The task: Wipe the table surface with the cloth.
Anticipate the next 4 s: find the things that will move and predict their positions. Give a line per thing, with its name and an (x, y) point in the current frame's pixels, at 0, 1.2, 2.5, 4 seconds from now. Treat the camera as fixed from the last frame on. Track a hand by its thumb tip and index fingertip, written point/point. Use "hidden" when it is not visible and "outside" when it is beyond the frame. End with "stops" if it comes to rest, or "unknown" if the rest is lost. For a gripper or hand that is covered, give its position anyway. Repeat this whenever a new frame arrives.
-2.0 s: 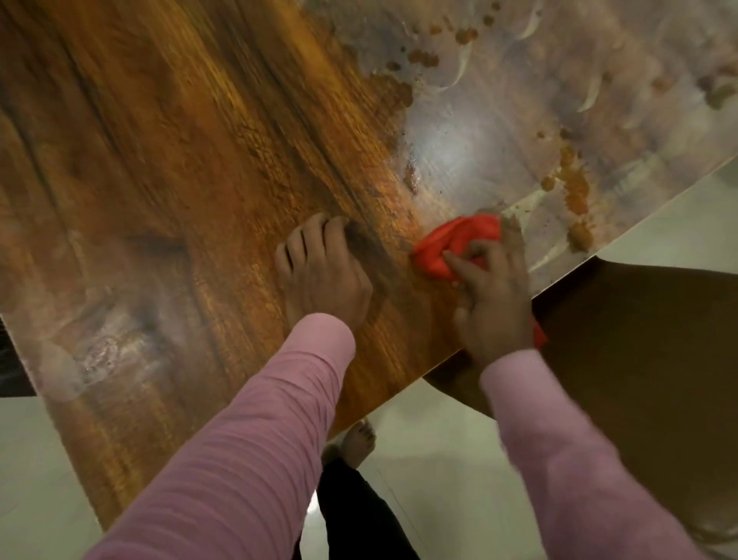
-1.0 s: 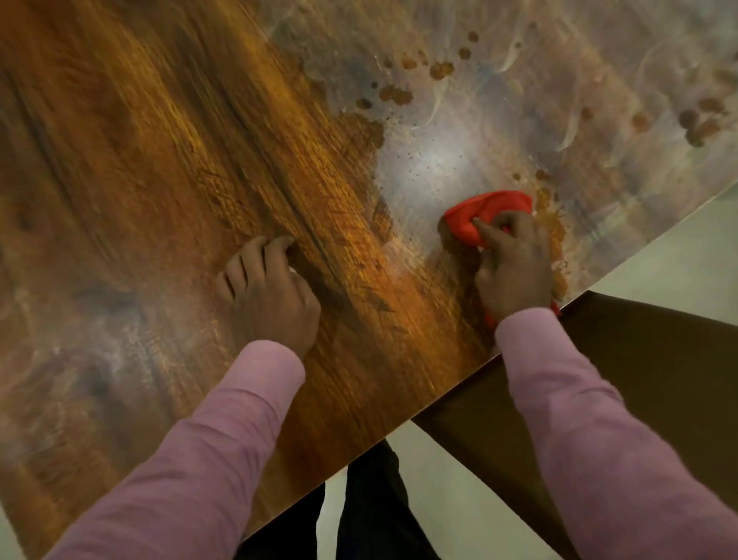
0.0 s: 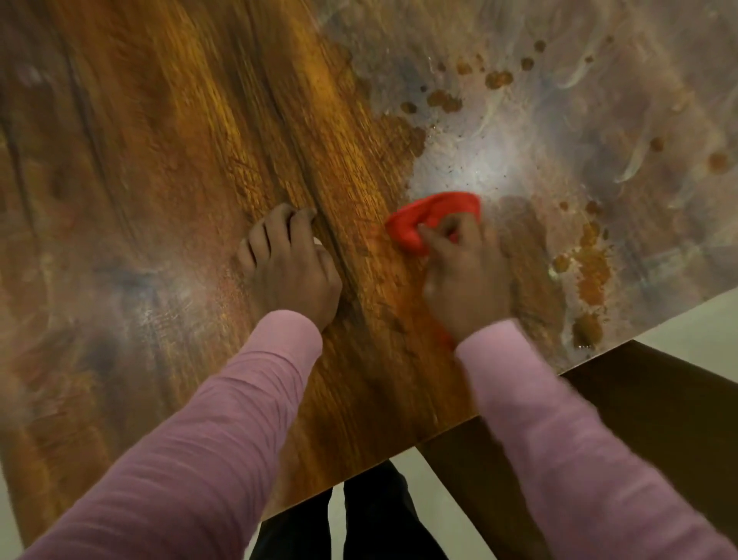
red cloth: (436, 224) (436, 133) (434, 31) outside
left hand: (313, 245)/(306, 218) (295, 181)/(293, 162) (285, 106)/(279, 85) (257, 39)/(247, 19)
right hand: (437, 260)/(421, 229) (436, 161)/(424, 135) (425, 57)/(419, 40) (350, 3)/outside

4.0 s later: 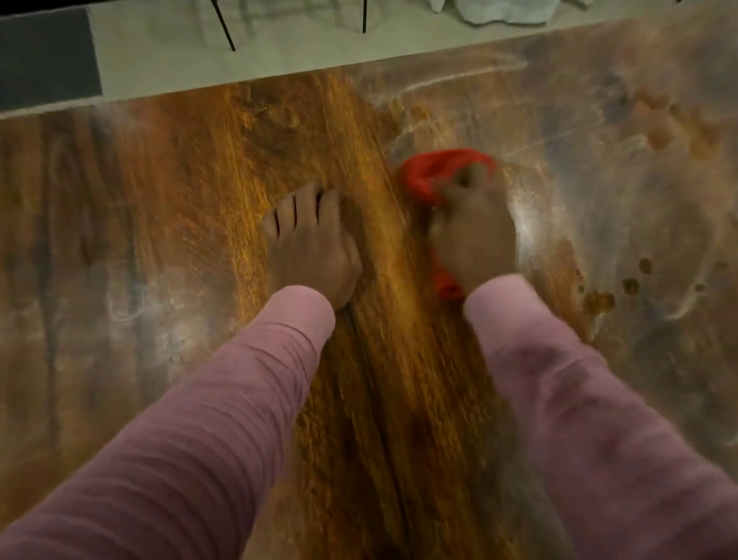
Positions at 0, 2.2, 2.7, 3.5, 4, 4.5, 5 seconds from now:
red cloth: (445, 181) (329, 71) (330, 67) (477, 95) (465, 100) (466, 65) (493, 57)
left hand: (338, 231)/(329, 200) (339, 173)/(316, 150) (340, 176)/(317, 155) (340, 175)/(321, 152) (406, 167)/(391, 146) (450, 138)/(439, 122) (455, 138)/(440, 120)
right hand: (446, 205)/(433, 179) (339, 95)/(330, 75) (334, 90)/(324, 72) (481, 108)/(467, 84) (475, 110)/(460, 93) (475, 81)/(462, 62) (494, 77)/(478, 60)

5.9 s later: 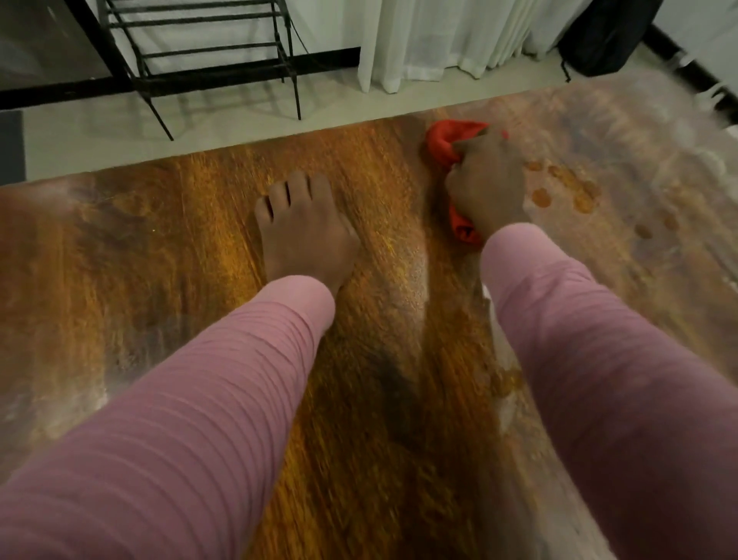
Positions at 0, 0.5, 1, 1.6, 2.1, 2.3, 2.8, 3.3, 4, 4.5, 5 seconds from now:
red cloth: (458, 148) (479, 175) (498, 223) (519, 279) (549, 334) (491, 428) (550, 504) outside outside outside outside
left hand: (331, 209)/(317, 191) (330, 227)/(321, 195) (388, 297)/(370, 262) (389, 295)/(368, 261) (383, 293)/(378, 263) (389, 311)/(389, 277) (470, 485)/(448, 421) (476, 509)/(449, 426) (473, 505)/(449, 425) (482, 523)/(463, 437) outside/(558, 535)
right hand: (462, 165)/(450, 146) (486, 192)/(471, 167) (503, 243)/(485, 217) (521, 305)/(503, 274) (548, 363)/(530, 324) (505, 474)/(471, 428) (553, 556)/(522, 494) outside outside outside outside

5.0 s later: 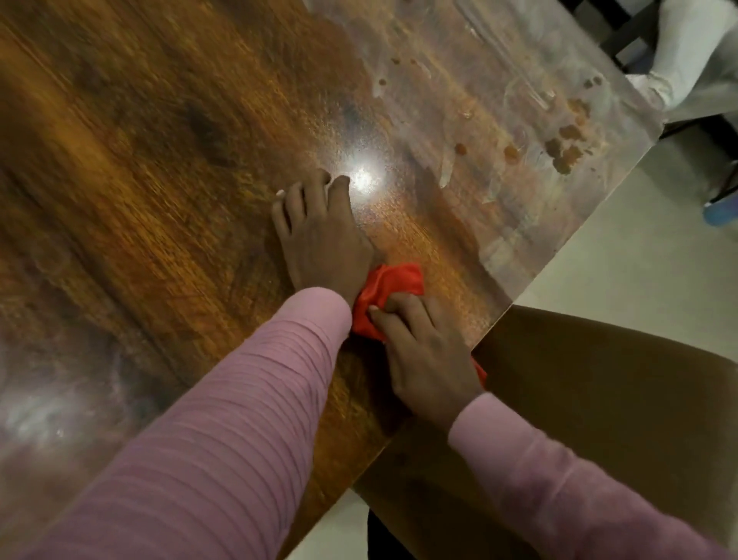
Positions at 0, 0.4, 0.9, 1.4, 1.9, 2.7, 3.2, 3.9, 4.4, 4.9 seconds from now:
red cloth: (390, 301) (487, 229) (508, 197) (531, 181) (534, 157) (465, 181) (453, 154) (424, 156) (386, 124) (378, 76)
left hand: (341, 227)/(339, 188) (342, 226)/(329, 195) (342, 224)/(321, 198) (345, 218)/(320, 201) (362, 181)/(341, 170) (369, 182)/(343, 167) (368, 186)/(342, 169) (327, 154)/(309, 135) (337, 153)/(310, 133) (335, 158)/(310, 133)
right hand: (383, 335)/(373, 307) (483, 256)/(474, 229) (509, 220)/(497, 199) (531, 204)/(517, 186) (531, 186)/(517, 166) (477, 209)/(452, 188) (454, 185)/(437, 164) (441, 176)/(415, 159) (401, 150)/(377, 135) (385, 107)/(368, 95)

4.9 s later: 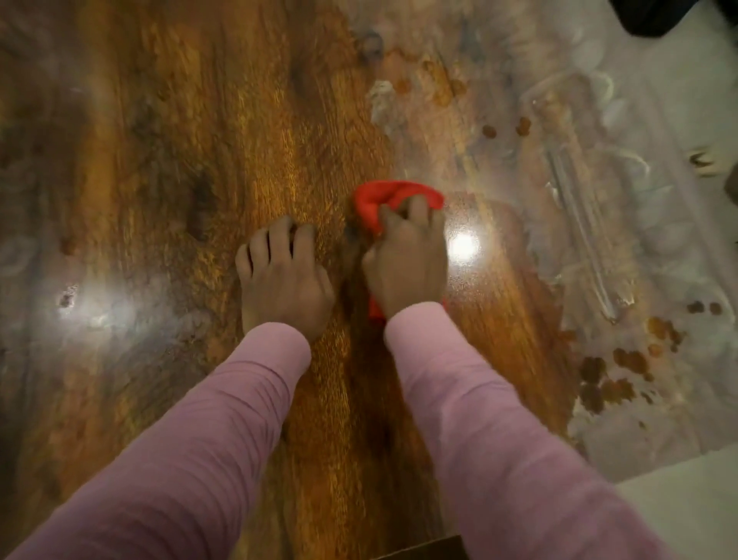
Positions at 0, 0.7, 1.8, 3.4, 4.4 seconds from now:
red cloth: (395, 209) (422, 175) (372, 111) (373, 18) outside
left hand: (311, 271)/(303, 236) (324, 180)/(308, 162) (330, 161)/(321, 140) (311, 55)/(298, 41) (313, 61)/(295, 46)
right hand: (385, 243)/(383, 221) (425, 200)/(420, 177) (368, 137)/(365, 124) (362, 33)/(370, 22) outside

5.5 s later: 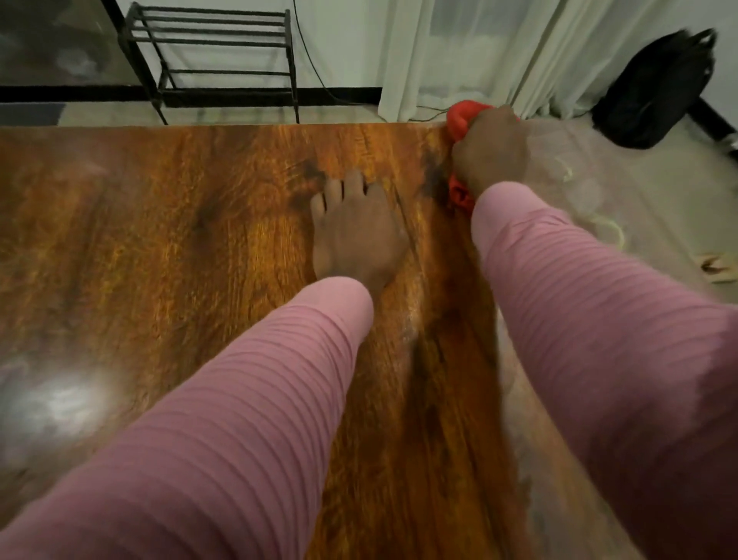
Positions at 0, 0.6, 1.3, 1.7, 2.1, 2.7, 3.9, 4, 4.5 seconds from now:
red cloth: (468, 127) (483, 118) (432, 164) (531, 177) (551, 207) (587, 261) (553, 505) (549, 535) outside
left hand: (387, 205)/(374, 193) (388, 209)/(372, 194) (389, 208)/(372, 197) (390, 205)/(371, 200) (392, 225)/(379, 219) (416, 319)/(400, 294) (428, 411)/(405, 359) (429, 412)/(407, 360) (437, 421)/(411, 374)
right hand: (470, 138)/(472, 133) (493, 126)/(498, 116) (436, 178)/(429, 165) (530, 190)/(525, 184) (550, 224)/(546, 215) (582, 275)/(576, 261) outside/(516, 502) outside/(525, 533) outside

